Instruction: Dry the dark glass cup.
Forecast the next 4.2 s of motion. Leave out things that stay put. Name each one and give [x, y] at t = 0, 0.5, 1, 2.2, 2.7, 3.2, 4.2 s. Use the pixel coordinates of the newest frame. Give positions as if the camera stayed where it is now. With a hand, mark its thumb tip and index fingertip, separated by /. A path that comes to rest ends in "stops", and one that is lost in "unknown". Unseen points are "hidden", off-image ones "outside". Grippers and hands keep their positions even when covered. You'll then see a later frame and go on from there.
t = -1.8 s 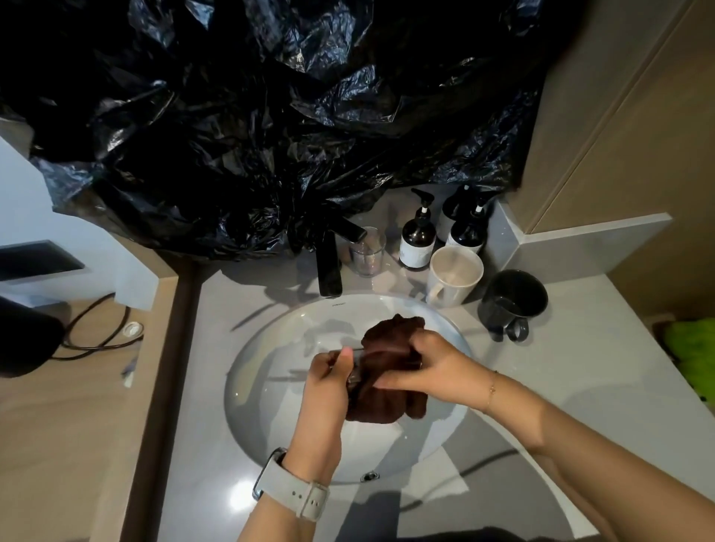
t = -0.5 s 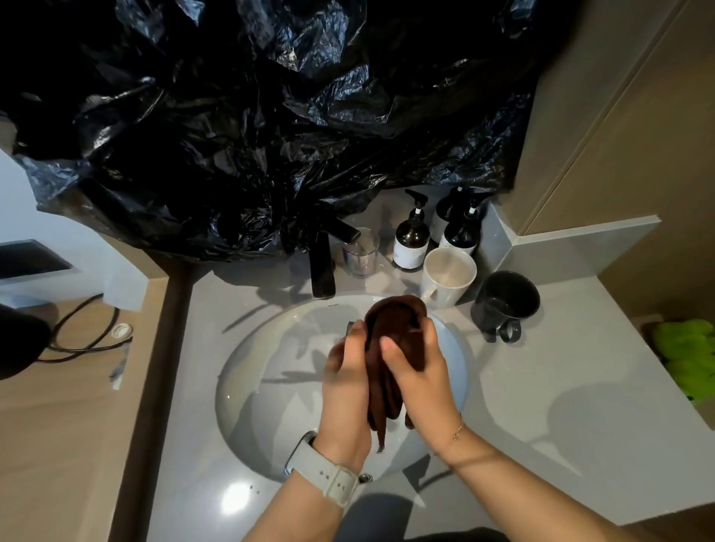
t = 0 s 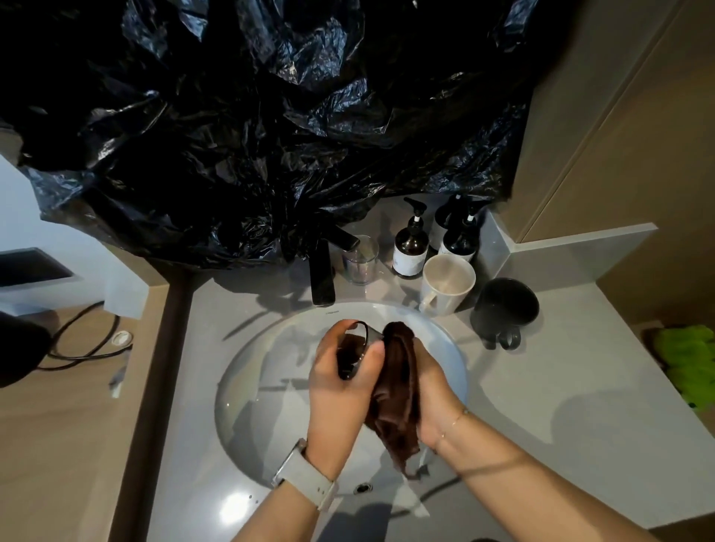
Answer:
dark glass cup: [362, 346] [367, 364] [349, 379] [352, 358] [355, 413] [341, 405] [366, 367]
brown cloth: [394, 391] [394, 398] [413, 385] [430, 339] [399, 389] [374, 404] [375, 395]
left hand: [378, 341]/[361, 324] [366, 348]/[369, 356] [321, 347]/[337, 354] [370, 375]/[361, 331] [368, 394]/[381, 374] [373, 359]/[396, 367] [351, 355]/[385, 376]
right hand: [399, 327]/[359, 349] [408, 346]/[381, 349] [417, 352]/[405, 342] [451, 391]/[420, 314] [409, 402]/[406, 392] [368, 385]/[363, 381] [381, 388]/[383, 395]

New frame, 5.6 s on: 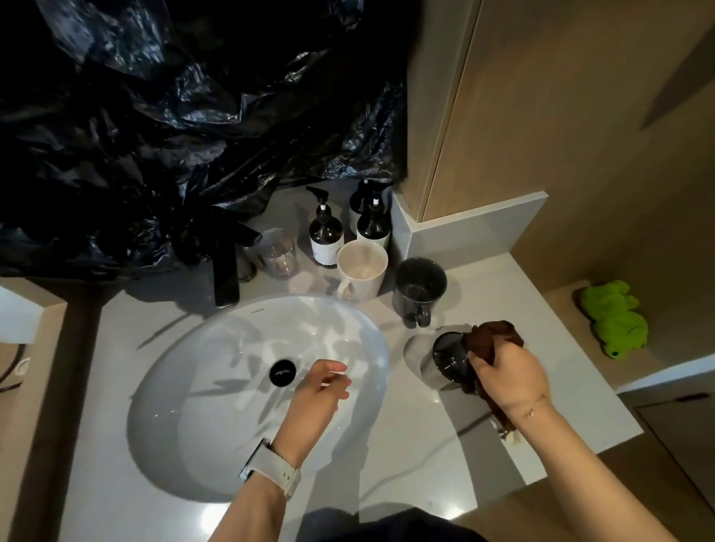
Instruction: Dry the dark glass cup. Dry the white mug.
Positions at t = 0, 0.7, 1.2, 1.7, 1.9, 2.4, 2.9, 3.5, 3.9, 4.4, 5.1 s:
dark glass cup: [456, 358] [440, 366] stops
brown cloth: [492, 346] [459, 312] [424, 285] [382, 299] [339, 317] [259, 348] [293, 327] [251, 378] [262, 373] [275, 382] [250, 400]
white mug: [361, 269] [361, 269] [362, 272] [311, 306] [284, 334] [251, 379] [244, 373] [231, 402] [245, 384] [243, 373] [262, 341]
left hand: [343, 381]/[348, 372] [335, 323]/[332, 305] [350, 293]/[353, 310] [288, 328]/[282, 359] [255, 355]/[238, 384] [230, 381]/[215, 413] [219, 381]/[202, 417] [217, 381]/[197, 409] [228, 374]/[203, 403] [237, 365]/[213, 398] [236, 341]/[230, 324]
right hand: [474, 352]/[486, 360] [443, 314]/[448, 315] [410, 290]/[415, 293] [374, 336]/[369, 306] [341, 347]/[335, 334] [279, 350]/[253, 323] [302, 283]/[294, 284] [261, 394]/[239, 375] [265, 366]/[235, 367] [273, 410]/[261, 367] [260, 370]/[250, 372]

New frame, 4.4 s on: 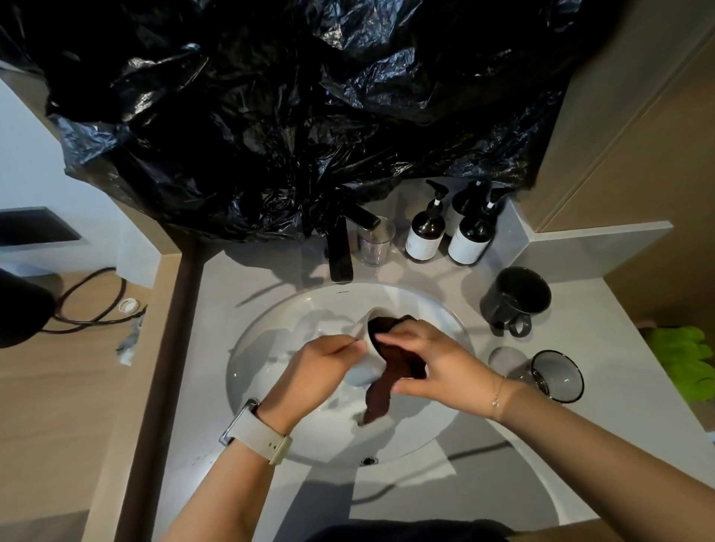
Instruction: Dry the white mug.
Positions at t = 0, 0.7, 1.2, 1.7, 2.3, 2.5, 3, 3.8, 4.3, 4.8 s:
brown cloth: [391, 363] [380, 375] [387, 394] [402, 380] [395, 404] [408, 400] [402, 413] [401, 382] [392, 405] [406, 394]
white mug: [369, 349] [391, 321] [392, 345] [384, 336] [397, 361] [395, 353] [402, 365] [399, 346] [396, 363] [404, 346]
left hand: [365, 340]/[346, 366] [377, 317]/[358, 300] [381, 317]/[407, 337] [378, 327]/[375, 333] [366, 337]/[373, 328] [393, 353]/[383, 335] [377, 329]/[401, 345] [368, 326]/[403, 347] [378, 342]/[411, 367] [375, 333]/[380, 330]
right hand: [389, 389]/[376, 346] [389, 348]/[383, 349] [395, 408]/[389, 377] [388, 356]/[372, 348] [393, 398]/[386, 395] [403, 381]/[387, 369] [397, 413]/[394, 409] [403, 351]/[395, 371] [385, 401]/[409, 413] [388, 380]/[386, 369]

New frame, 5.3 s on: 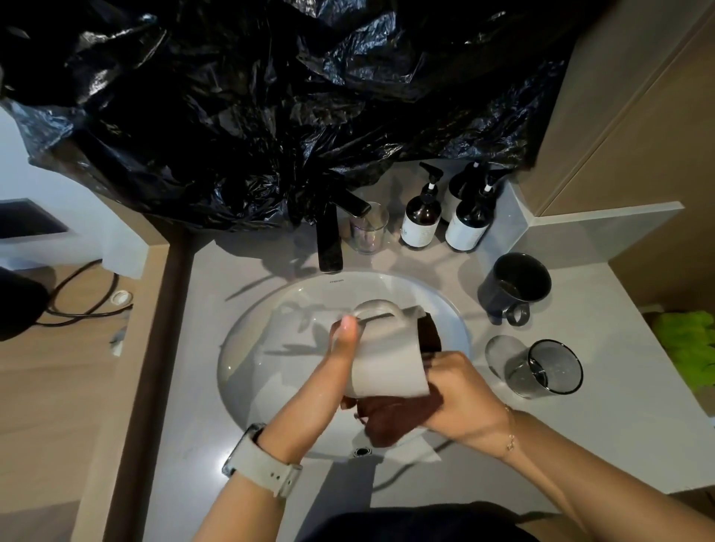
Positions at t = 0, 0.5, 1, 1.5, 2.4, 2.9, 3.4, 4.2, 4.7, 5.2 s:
brown cloth: [397, 411] [403, 387] [399, 409] [390, 408] [449, 329] [403, 340] [428, 348] [384, 324] [396, 376] [379, 409]
white mug: [385, 355] [393, 338] [389, 360] [373, 354] [335, 356] [365, 360] [344, 337] [368, 360] [375, 327] [380, 340]
left hand: [347, 308]/[370, 316] [367, 349]/[371, 321] [364, 313]/[396, 350] [334, 316]/[366, 321] [309, 336]/[351, 346] [333, 325]/[361, 334] [308, 311]/[340, 326] [335, 314]/[349, 317] [337, 322]/[348, 325] [345, 335]/[319, 364]
right hand: [376, 395]/[377, 391] [392, 364]/[393, 377] [382, 404]/[380, 408] [372, 404]/[388, 408] [459, 289]/[453, 284] [383, 370]/[358, 370] [444, 305]/[421, 303] [371, 337]/[379, 307] [390, 289]/[372, 307] [387, 322]/[364, 332]

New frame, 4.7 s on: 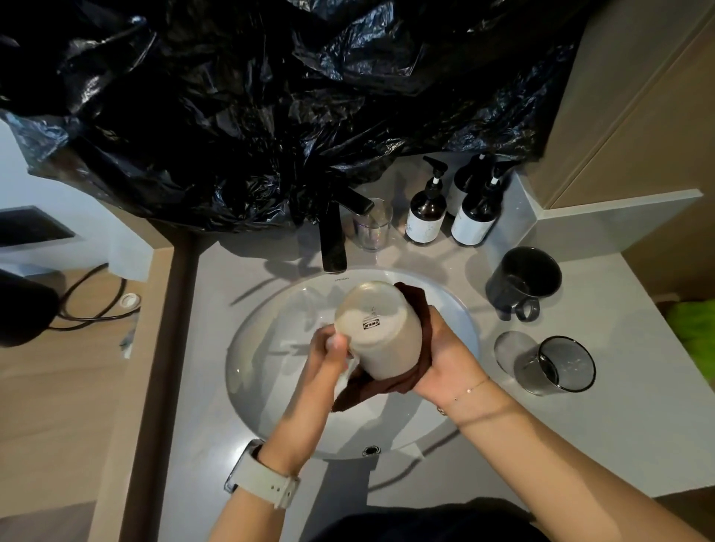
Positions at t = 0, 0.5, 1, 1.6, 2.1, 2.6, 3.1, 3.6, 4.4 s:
brown cloth: [402, 378] [387, 409] [373, 314] [380, 323] [375, 308] [387, 312] [392, 309] [418, 307] [401, 293]
white mug: [380, 329] [385, 341] [379, 365] [373, 365] [372, 353] [386, 353] [376, 351] [394, 357] [393, 349]
left hand: [341, 326]/[353, 327] [349, 338]/[324, 368] [364, 346]/[375, 361] [353, 348]/[356, 372] [353, 332]/[345, 354] [375, 340]/[379, 349] [371, 329]/[379, 352] [360, 322]/[343, 334] [356, 327]/[348, 343]
right hand: [395, 289]/[377, 307] [393, 322]/[370, 332] [377, 325]/[376, 308] [380, 327]/[374, 322] [378, 310]/[371, 298] [372, 314]/[379, 300] [377, 316]/[384, 296] [413, 335]/[404, 293] [382, 288]/[391, 285]

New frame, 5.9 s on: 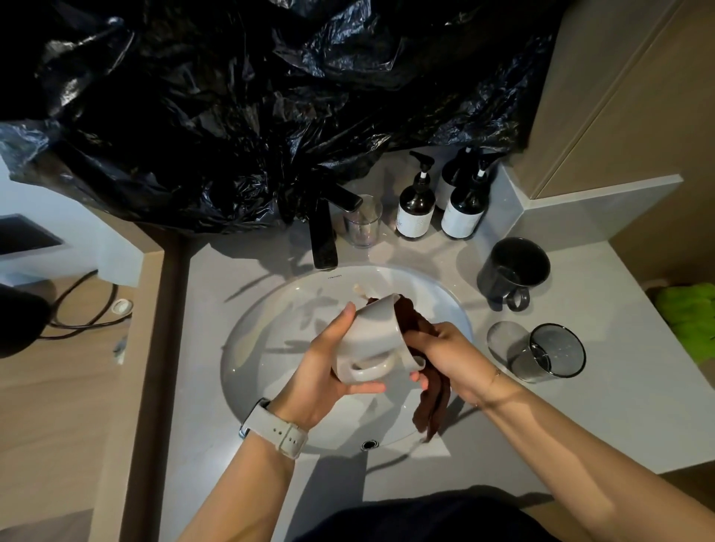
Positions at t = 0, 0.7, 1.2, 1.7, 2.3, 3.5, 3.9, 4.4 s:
brown cloth: [427, 374] [394, 357] [403, 342] [406, 339] [380, 332] [370, 387] [398, 361] [427, 368]
white mug: [374, 341] [355, 306] [348, 310] [350, 344] [336, 335] [336, 332] [358, 329] [391, 325]
left hand: [352, 305]/[388, 314] [334, 289]/[320, 297] [350, 308]/[314, 308] [334, 306]/[348, 302] [330, 298]/[321, 302] [322, 304]/[315, 311] [324, 294]/[339, 298] [362, 320]/[375, 326]
right hand: [394, 336]/[406, 361] [392, 330]/[374, 318] [386, 323]/[384, 331] [383, 321]/[388, 323] [384, 348]/[374, 330] [366, 395]/[346, 384] [383, 298]/[378, 319] [405, 305]/[390, 313]

